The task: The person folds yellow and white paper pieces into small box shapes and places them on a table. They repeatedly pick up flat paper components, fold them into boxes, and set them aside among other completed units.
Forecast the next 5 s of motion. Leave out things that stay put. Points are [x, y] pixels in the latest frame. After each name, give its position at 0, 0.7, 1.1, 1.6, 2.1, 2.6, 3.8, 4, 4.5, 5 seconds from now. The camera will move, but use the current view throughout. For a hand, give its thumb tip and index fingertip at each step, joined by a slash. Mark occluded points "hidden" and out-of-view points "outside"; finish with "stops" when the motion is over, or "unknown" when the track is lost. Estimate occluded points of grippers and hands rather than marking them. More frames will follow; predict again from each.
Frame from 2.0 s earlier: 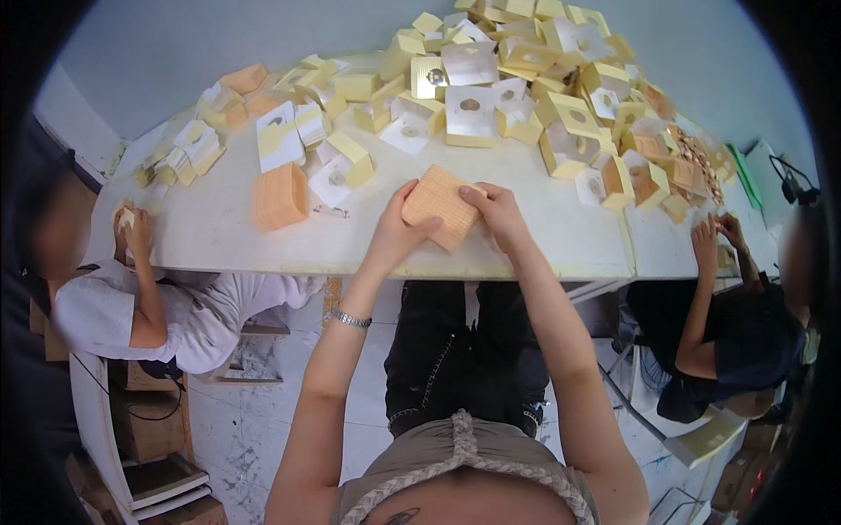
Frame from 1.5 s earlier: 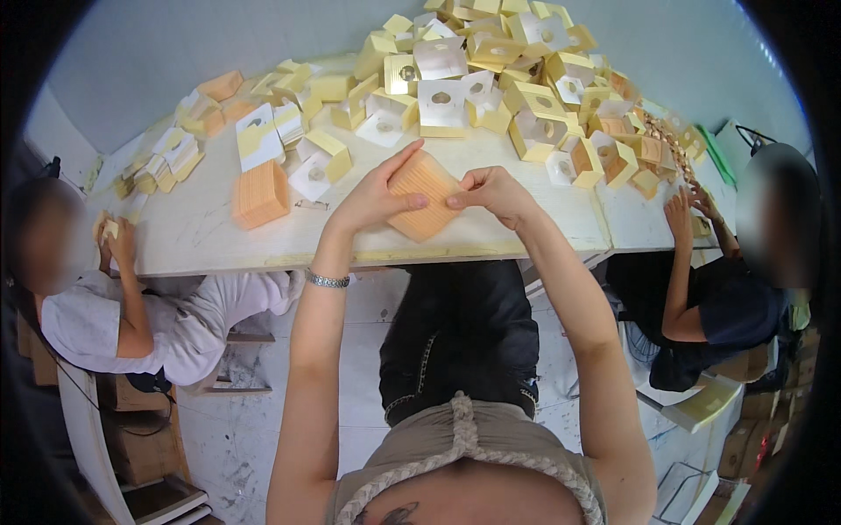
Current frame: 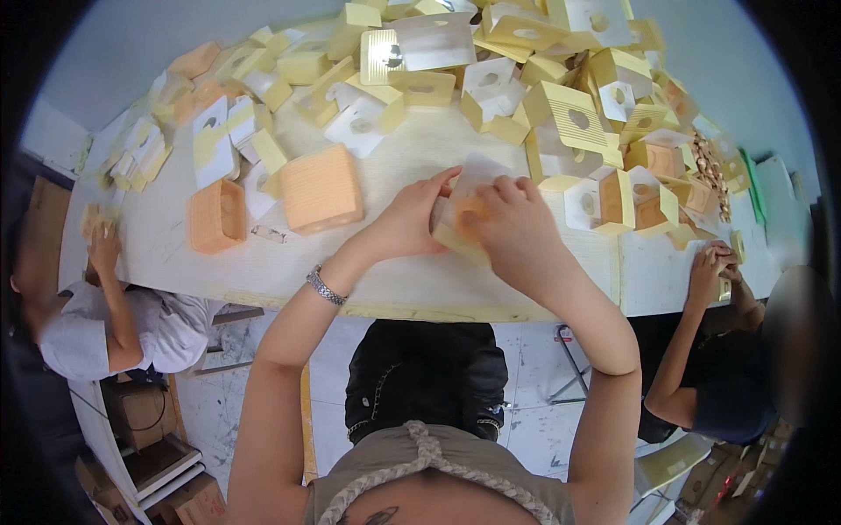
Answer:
stack of orange plastic trays: [321, 189] [321, 189] [321, 189] [321, 189] [321, 189] [362, 189] [319, 175] stops
orange plastic tray insert: [470, 218] [474, 237] [476, 230] [477, 241] hidden hidden [607, 216] stops
yellow and white paper box: [463, 210] [487, 216] [483, 209] [487, 223] [534, 204] [579, 189] [616, 202] stops
orange plastic tray insert: hidden hidden hidden hidden hidden hidden [513, 242] [524, 243] [505, 236] [490, 219]
yellow and white paper box: [568, 131] [568, 131] [568, 131] [568, 131] [568, 131] [568, 131] [568, 131] [572, 130] [470, 184] [482, 204]
left hand: [451, 255]/[453, 166] [465, 274]/[459, 184] [464, 267]/[464, 194] [458, 269]/[468, 211] [459, 247]/[464, 179] [388, 218]/[368, 158] [414, 199]/[438, 148] [539, 167]/[560, 156] [470, 234]/[448, 159] [472, 281]/[446, 183]
right hand: [491, 237]/[467, 213] [482, 263]/[467, 225] [503, 260]/[499, 229] [502, 265]/[497, 228] [517, 253]/[513, 217] [560, 224]/[561, 198] [535, 218]/[527, 230] [559, 221]/[564, 208] [520, 268]/[510, 227] [512, 254]/[492, 232]

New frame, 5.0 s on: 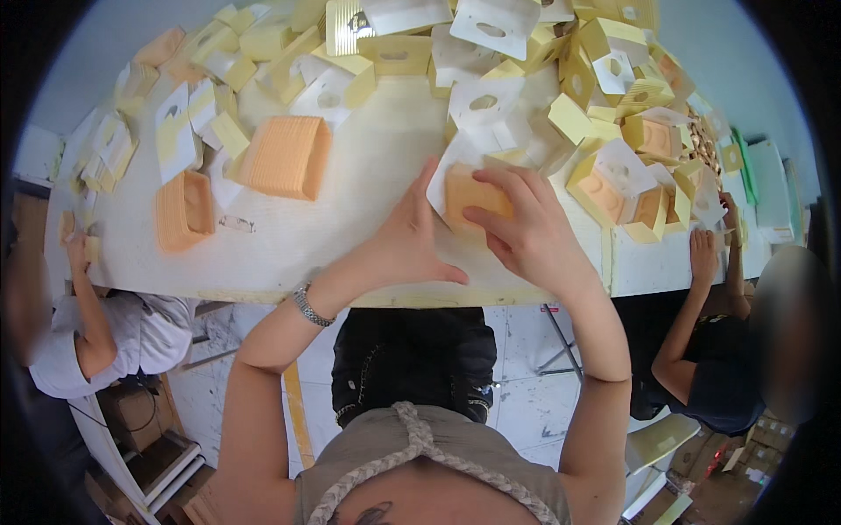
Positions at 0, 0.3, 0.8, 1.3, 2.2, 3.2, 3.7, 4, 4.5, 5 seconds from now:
stack of orange plastic trays: [284, 157] [284, 157] [284, 157] [284, 157] [284, 157] [284, 157] [300, 158] [344, 177] [362, 197] [289, 168]
orange plastic tray insert: [476, 197] [484, 215] [463, 211] [476, 207] [471, 203] [469, 201] [508, 186] [531, 177] [570, 163] [570, 163]
yellow and white paper box: [467, 181] [468, 196] [466, 195] [467, 189] [467, 191] [475, 197] [569, 167] [496, 167] [573, 149] [573, 149]
left hand: [456, 263]/[426, 158] [447, 238]/[424, 136] [455, 246]/[439, 139] [454, 245]/[430, 136] [463, 241]/[432, 140] [461, 241]/[435, 144] [312, 205]/[295, 116] [375, 213]/[333, 132] [381, 239]/[378, 159] [376, 172]/[379, 102]
right hand: [499, 234]/[477, 212] [501, 255]/[487, 230] [467, 242]/[455, 222] [509, 238]/[495, 203] [473, 235]/[454, 208] [490, 236]/[492, 200] [544, 202]/[551, 182] [466, 186]/[479, 179] [373, 214]/[381, 214] [471, 192]/[470, 197]

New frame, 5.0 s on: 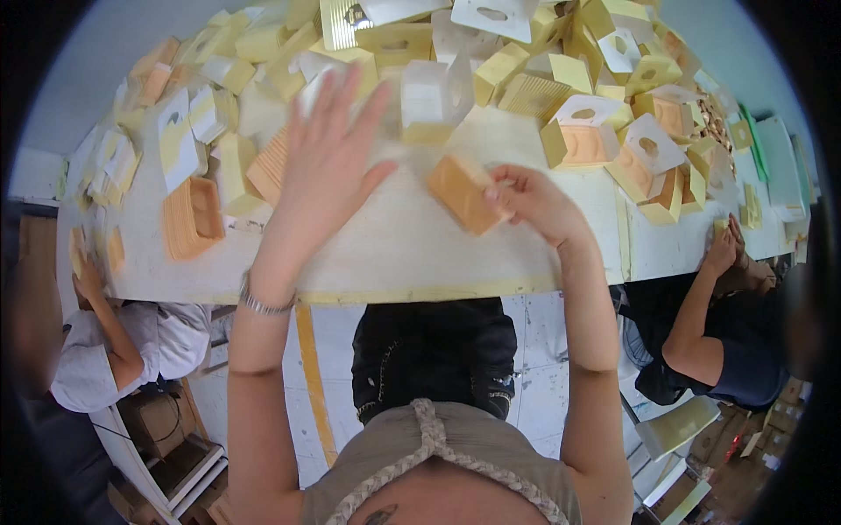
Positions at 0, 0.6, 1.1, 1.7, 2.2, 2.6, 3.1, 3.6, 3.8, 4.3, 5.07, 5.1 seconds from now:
stack of orange plastic trays: [272, 168] [272, 168] [272, 168] [272, 168] [272, 168] [272, 168] [395, 169] [429, 194] [420, 200] [375, 247] stops
orange plastic tray insert: [467, 193] [539, 199] [449, 183] [458, 190] [463, 192] [536, 155] stops
yellow and white paper box: [435, 100] [454, 174] [459, 165] [465, 178] [469, 176] [550, 143] stops
orange plastic tray insert: hidden hidden hidden hidden hidden hidden hidden hidden hidden [450, 199] [451, 177] [448, 177]
yellow and white paper box: [236, 175] [236, 175] [236, 175] [236, 175] [236, 175] [243, 183] [280, 176] [279, 178] [279, 178] [270, 175] [445, 167] [445, 166]
left hand: [382, 165]/[380, 95] [451, 200]/[394, 116] [450, 226]/[425, 162] [451, 226]/[431, 159] [443, 216]/[429, 154] [269, 210]/[257, 176] [314, 217]/[318, 192] [444, 237]/[416, 159] [438, 233]/[426, 153] [244, 159]/[224, 143] [423, 209]/[431, 113] [424, 214]/[431, 117]
right hand: [481, 180]/[480, 185] [545, 231]/[532, 187] [470, 208]/[443, 176] [498, 212]/[485, 183] [469, 218]/[454, 193] [470, 203]/[464, 162] [414, 199]/[417, 132] [440, 187]/[453, 193] [426, 185]/[432, 196] [456, 208]/[461, 164] [462, 200]/[447, 178] [454, 200]/[438, 179]

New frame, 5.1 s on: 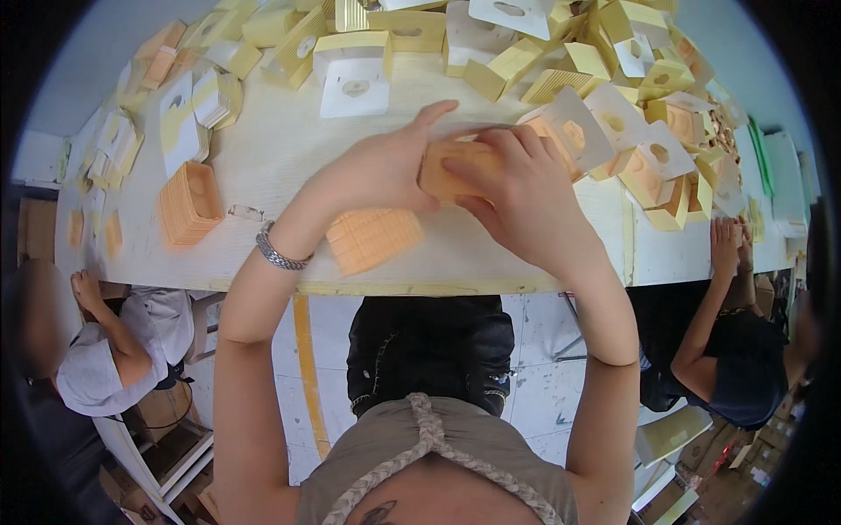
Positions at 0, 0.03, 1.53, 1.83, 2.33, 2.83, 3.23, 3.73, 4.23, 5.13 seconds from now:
orange plastic tray insert: [644, 177] [644, 177] [644, 177] [644, 177] [644, 177] [644, 177] [622, 192] [630, 194] hidden hidden
yellow and white paper box: [654, 164] [654, 164] [654, 164] [654, 164] [654, 164] [654, 164] [637, 184] [632, 184] hidden hidden
orange plastic tray insert: [549, 142] [549, 142] [549, 142] [549, 142] [549, 142] [539, 137] [585, 143] [585, 143] hidden hidden
yellow and white paper box: [565, 134] [565, 134] [565, 134] [565, 134] [565, 134] [555, 131] [598, 129] [598, 129] hidden hidden
orange plastic tray insert: [460, 171] [456, 170] [457, 176] [462, 179] [451, 172] [446, 146] [574, 199] [577, 175] hidden hidden
yellow and white paper box: [453, 160] [454, 160] [463, 159] [466, 163] [453, 156] [445, 129] [576, 190] [577, 173] hidden hidden
yellow and white paper box: hidden hidden hidden hidden hidden [638, 34] [638, 34] [615, 19] outside outside
left hand: [428, 202]/[440, 104] [429, 207]/[441, 108] [433, 204]/[428, 103] [433, 207]/[431, 109] [421, 201]/[419, 103] [415, 173]/[405, 77] [543, 176]/[579, 126] [639, 74]/[644, 44] [498, 0]/outside outside
right hand: [470, 195]/[456, 172] [461, 195]/[446, 172] [493, 205]/[479, 178] [507, 207]/[496, 189] [466, 218]/[477, 194] [538, 161]/[558, 130] [656, 191]/[661, 186] [539, 206]/[555, 185] [648, 141]/[656, 137] [619, 10]/[648, 12]

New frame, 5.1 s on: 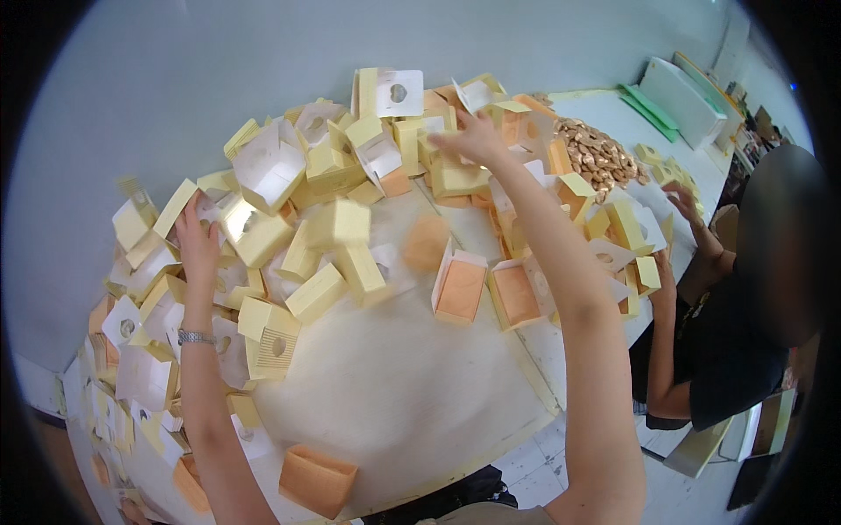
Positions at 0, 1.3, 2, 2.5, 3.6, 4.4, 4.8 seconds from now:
stack of orange plastic trays: [317, 480] [317, 480] [322, 482] [320, 490] [319, 485] [272, 495] [272, 495]
yellow paper box with orange insert: [459, 283] [419, 448] [379, 415] [376, 424] hidden hidden hidden
orange plastic tray insert: hidden hidden hidden hidden [356, 462] [389, 408] [468, 395]
yellow and white paper box: hidden [374, 344] [374, 344] [374, 344] [374, 344] [393, 320] [341, 435]
left hand: [215, 225]/[196, 194] [414, 488]/[369, 452] [340, 497]/[329, 460] [345, 504]/[326, 460] [346, 492]/[329, 462] [366, 326]/[367, 324] [405, 430]/[378, 417]
right hand: [432, 141]/[462, 109] [376, 395]/[368, 392] [368, 439]/[346, 418] [355, 504]/[352, 500] [420, 407]/[418, 388] [392, 431]/[400, 392] [478, 408]/[473, 390]

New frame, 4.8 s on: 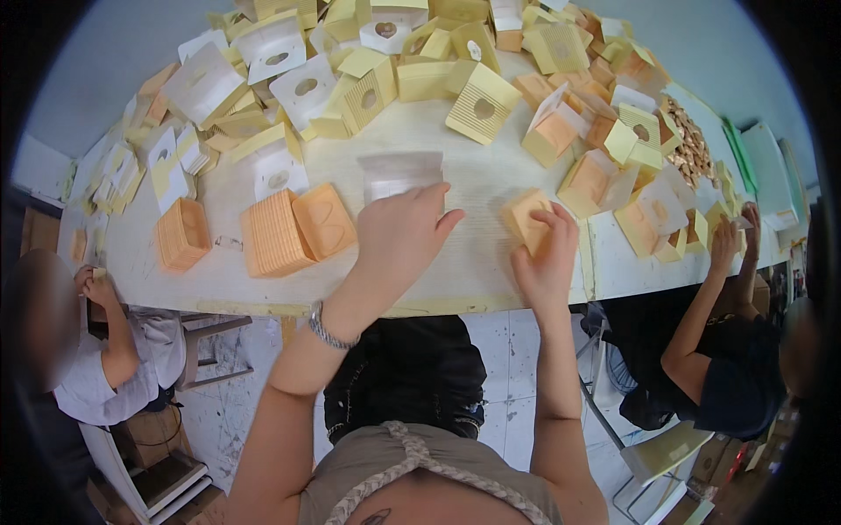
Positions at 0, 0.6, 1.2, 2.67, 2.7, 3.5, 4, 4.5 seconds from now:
orange plastic tray insert: [530, 220] [410, 208] [417, 218] [431, 228] [431, 226] [533, 181] stops
yellow and white paper box: [401, 181] [421, 198] [427, 203] [444, 219] [443, 217] [546, 173] stops
orange plastic tray insert: [325, 220] [325, 220] [325, 220] [325, 220] [325, 220] [417, 199] [486, 250] [430, 256]
yellow and white paper box: [481, 102] [481, 102] [481, 102] [481, 102] [481, 102] [481, 102] [468, 102] [409, 189]
left hand: [458, 221]/[438, 195] [421, 244]/[398, 164] [423, 258]/[405, 179] [428, 265]/[411, 187] [431, 267]/[415, 189] [429, 205]/[417, 194] [455, 121]/[471, 101] [409, 217]/[361, 148]
right hand: [529, 245]/[537, 215] [448, 227]/[420, 210] [440, 244]/[414, 219] [435, 256]/[418, 231] [431, 256]/[413, 234] [418, 229]/[430, 169] [488, 228]/[498, 205] [468, 276]/[446, 235]

